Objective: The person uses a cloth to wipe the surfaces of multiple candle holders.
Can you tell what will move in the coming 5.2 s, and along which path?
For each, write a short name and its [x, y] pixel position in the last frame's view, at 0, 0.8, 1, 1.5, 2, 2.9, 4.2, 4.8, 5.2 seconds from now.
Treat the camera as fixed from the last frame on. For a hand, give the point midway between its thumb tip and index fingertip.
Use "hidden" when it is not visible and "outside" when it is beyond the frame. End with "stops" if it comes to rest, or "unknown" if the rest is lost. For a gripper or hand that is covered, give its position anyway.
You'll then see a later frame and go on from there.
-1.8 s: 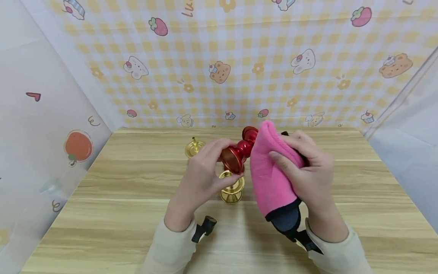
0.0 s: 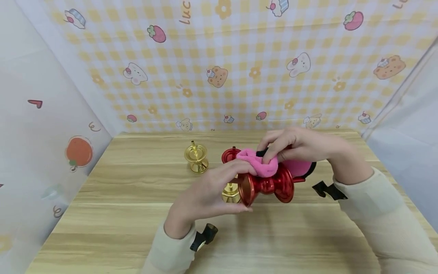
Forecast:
red metal candle holder: [267, 186] [270, 176] [273, 178] [270, 177] [252, 151] [237, 140] [238, 144] [227, 157] [208, 168]
pink cloth with black trim: [274, 162] [275, 191] [276, 193] [280, 191] [263, 183] [258, 186] [262, 176] [263, 186] [270, 188]
left hand: [253, 194] [254, 186] [255, 188] [252, 185] [238, 163] [234, 156] [236, 158] [227, 164] [210, 176]
right hand: [269, 164] [266, 160] [268, 162] [268, 158] [256, 156] [249, 165] [261, 146] [249, 158] [261, 162]

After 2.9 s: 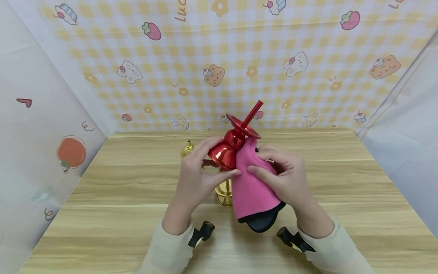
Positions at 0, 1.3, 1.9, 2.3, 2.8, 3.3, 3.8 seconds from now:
red metal candle holder: [234, 140] [235, 144] [224, 157] [205, 169] [196, 182] [194, 185] [195, 187]
pink cloth with black trim: [256, 187] [260, 177] [260, 187] [267, 188] [293, 182] [315, 175] [332, 168]
left hand: [231, 157] [233, 159] [224, 165] [207, 176] [195, 188] [195, 191] [193, 195]
right hand: [246, 166] [259, 146] [247, 158] [258, 162] [283, 158] [309, 152] [323, 154]

